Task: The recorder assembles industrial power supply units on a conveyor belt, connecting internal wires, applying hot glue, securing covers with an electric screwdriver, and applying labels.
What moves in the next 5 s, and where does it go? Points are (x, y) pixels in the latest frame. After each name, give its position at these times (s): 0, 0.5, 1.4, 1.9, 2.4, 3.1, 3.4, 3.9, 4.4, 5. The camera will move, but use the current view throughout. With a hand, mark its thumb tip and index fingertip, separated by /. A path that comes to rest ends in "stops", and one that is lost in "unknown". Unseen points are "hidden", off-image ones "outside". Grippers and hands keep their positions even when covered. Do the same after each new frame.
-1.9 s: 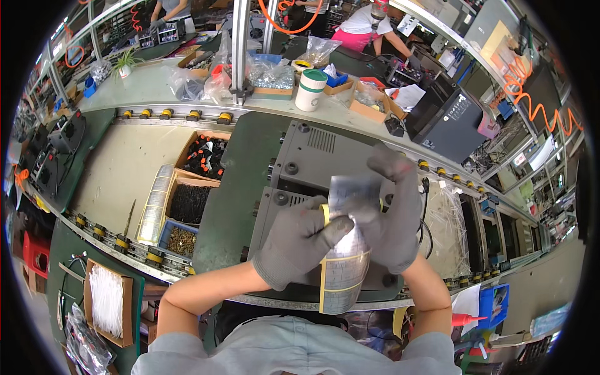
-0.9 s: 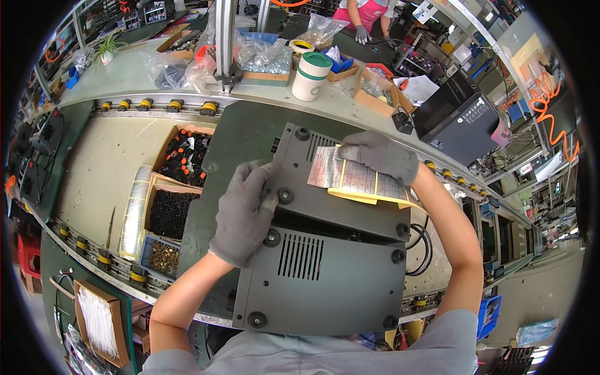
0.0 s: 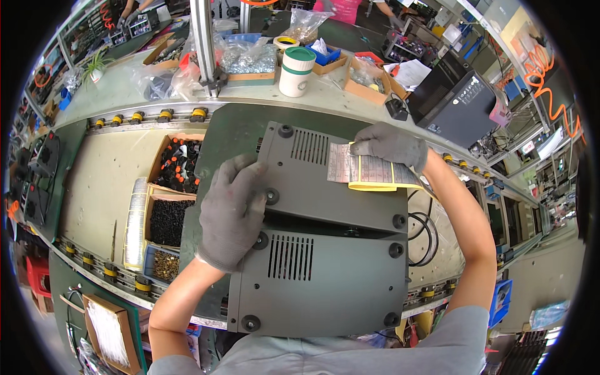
silver label sheet with yellow backing: (375, 171) (397, 166) (477, 193) (366, 344) (336, 344) (329, 327) (344, 320) (333, 324) (362, 308) (365, 281)
left hand: (259, 195)/(263, 166) (342, 214)/(339, 154) (394, 188)/(396, 163) (362, 345)/(374, 306) (337, 348)/(350, 334) (338, 330)/(354, 328) (343, 330)/(355, 320) (338, 331)/(356, 321) (282, 322)/(299, 277) (261, 259)/(270, 232)
right hand: (355, 150)/(356, 150) (382, 128)/(366, 137) (511, 178)/(516, 164) (435, 256)/(436, 246) (354, 342)/(369, 316) (330, 352)/(360, 336) (341, 338)/(366, 316) (348, 335)/(367, 335) (408, 223)/(390, 201) (330, 257)/(335, 249)

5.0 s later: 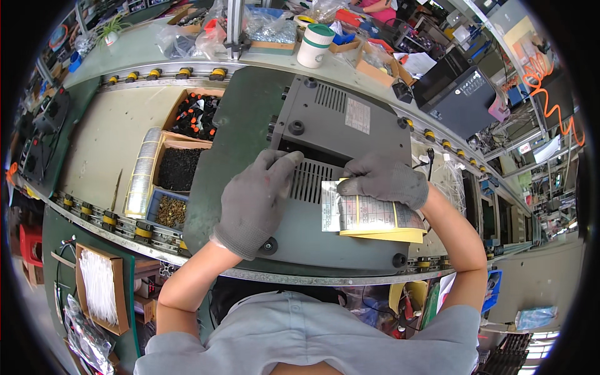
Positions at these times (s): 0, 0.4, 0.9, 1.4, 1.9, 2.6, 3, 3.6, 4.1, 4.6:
silver label sheet with yellow backing: (377, 215) (380, 216) (380, 217) (383, 217) (361, 198) (165, 163) (159, 151) stops
gray power supply unit: (345, 122) (345, 122) (345, 122) (345, 122) (345, 122) (345, 122) (341, 131) (349, 137) (328, 150) (328, 150)
gray power supply unit: (330, 216) (330, 216) (330, 216) (330, 216) (330, 216) (330, 216) (330, 216) (330, 216) (314, 236) (330, 245)
left hand: (285, 180)/(297, 154) (290, 180)/(298, 158) (284, 185)/(298, 159) (336, 242)/(348, 191) (333, 265)/(335, 194) (273, 159)/(277, 147) (279, 90)/(281, 117) (273, 97)/(280, 83) (212, 183)/(246, 188) (241, 226)/(245, 170)
right hand: (345, 190)/(347, 189) (351, 189)/(358, 190) (353, 189)/(360, 190) (354, 188)/(360, 186) (389, 213)/(375, 182) (293, 114)/(268, 79) (398, 147)/(385, 154) (407, 167)/(398, 168) (393, 229)/(375, 220) (416, 264)/(403, 238)

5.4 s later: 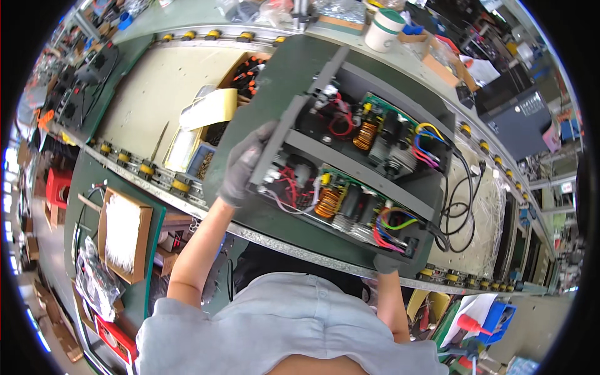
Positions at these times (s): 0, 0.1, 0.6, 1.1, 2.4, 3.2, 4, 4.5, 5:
gray power supply unit: (342, 197) (355, 202) (372, 205) (379, 210) stops
white cable tie: hidden hidden hidden hidden (280, 235) (365, 204) (345, 206) (345, 220) (338, 218)
white cable tie: hidden hidden hidden hidden (254, 246) hidden hidden (325, 243) (316, 236)
left hand: (257, 148)/(274, 129) (274, 155)/(287, 135) (185, 176)/(180, 163) (116, 214)/(113, 210) (262, 254)/(264, 246) (316, 200)/(319, 195) (319, 212)/(312, 203) (335, 235)/(329, 226) (333, 227)/(326, 222)
right hand: (391, 215)/(392, 210) (409, 228)/(411, 222) (460, 227)/(462, 219) (457, 231)/(460, 222) (302, 267)/(306, 245) (395, 206)/(396, 192) (364, 214)/(367, 204) (354, 228)/(354, 211) (346, 228)/(345, 209)

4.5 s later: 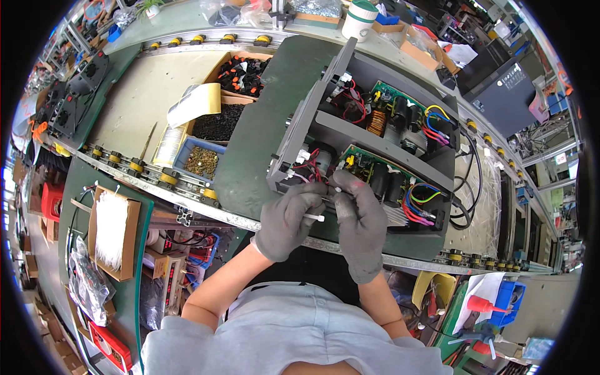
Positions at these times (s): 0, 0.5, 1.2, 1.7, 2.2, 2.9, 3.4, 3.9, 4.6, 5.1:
gray power supply unit: (392, 114) (392, 114) (392, 114) (392, 114) (392, 114) (392, 114) (386, 95) stops
white cable tie: (331, 190) (324, 190) hidden hidden (341, 196) (315, 215) stops
white cable tie: (312, 217) (302, 211) hidden hidden hidden (443, 91) (384, 49) (371, 60) (346, 77) (360, 71)
left hand: (322, 207)/(315, 197) (320, 201)/(311, 194) (288, 181)/(282, 176) (287, 180)/(284, 170) (327, 225)/(336, 200) (329, 81)/(319, 51) (333, 66)/(333, 51) (340, 87)/(344, 89) (328, 92)/(327, 86) (359, 75)/(354, 67)
right hand: (340, 196)/(339, 177) (332, 197)/(329, 177) (312, 190)/(312, 174) (304, 195)/(308, 196) (370, 235)/(381, 213) (477, 100)/(469, 91) (403, 52)/(402, 45) (388, 56)/(385, 53) (365, 79)/(361, 72) (373, 72)/(366, 63)

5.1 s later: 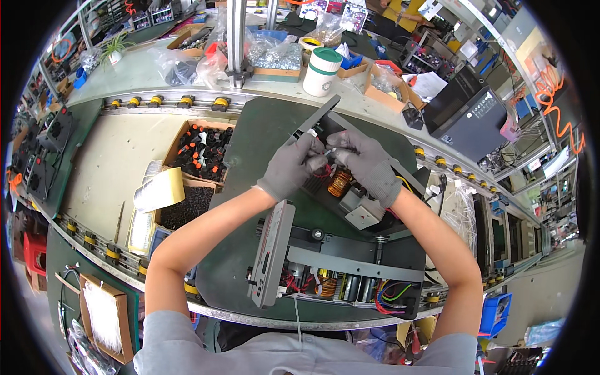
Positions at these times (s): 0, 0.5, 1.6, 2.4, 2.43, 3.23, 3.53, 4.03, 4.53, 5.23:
white cable tie: (297, 318) (297, 318) (297, 318) (297, 318) (297, 318) (297, 318) (297, 318) (297, 318) (297, 318) (280, 325)
white cable tie: (324, 155) (325, 156) (319, 163) hidden hidden hidden (309, 204) (265, 224) (194, 255) (279, 345)
orange-handled cutting pliers: hidden hidden hidden outside (452, 374) (466, 226) (366, 185) (317, 168) (326, 323) (295, 334)
left hand: (323, 158)/(318, 148) (322, 165)/(318, 155) (309, 162)/(313, 154) (266, 132)/(255, 119) (262, 137)/(254, 123) (498, 204)/(478, 167) (292, 183)/(297, 160) (306, 207)/(310, 199) (203, 288)/(214, 274) (283, 332)/(287, 345)
right hand: (338, 154)/(330, 142) (339, 152)/(329, 143) (324, 183)/(329, 182) outside outside (414, 225)/(455, 177) (378, 172)/(369, 154) (331, 169)/(319, 161) (355, 251)/(340, 247) (317, 288)/(307, 278)

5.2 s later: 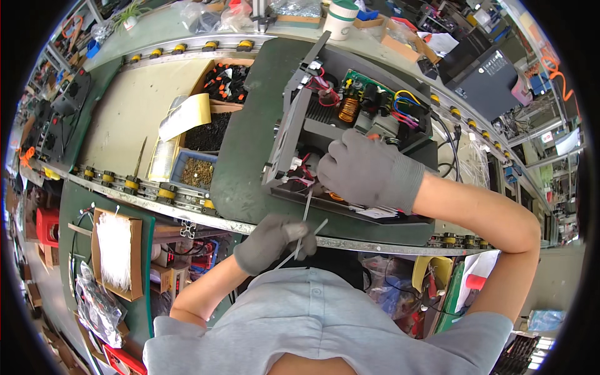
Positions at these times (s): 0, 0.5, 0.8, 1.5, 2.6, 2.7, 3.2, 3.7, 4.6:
gray power supply unit: (349, 173) (349, 173) (336, 177) (276, 148) (285, 160) stops
orange-handled cutting pliers: (328, 186) (498, 320) (452, 352) (497, 305) hidden hidden hidden hidden hidden
long white strip of barcode labels: (434, 127) (434, 127) (434, 127) (434, 127) (544, 226) (493, 256) (445, 206) (422, 153) (407, 148)
left hand: (307, 227)/(309, 250) (473, 252)/(502, 222) (428, 193)/(425, 179) (383, 183)/(363, 170) (440, 186)/(436, 151) (453, 176)/(442, 136) (449, 111)/(448, 111) (421, 77)/(419, 74) (397, 89)/(387, 88)
right hand: (342, 179)/(333, 168) (485, 316)/(496, 323) (444, 350)/(449, 356) (456, 161)/(462, 158) unknown

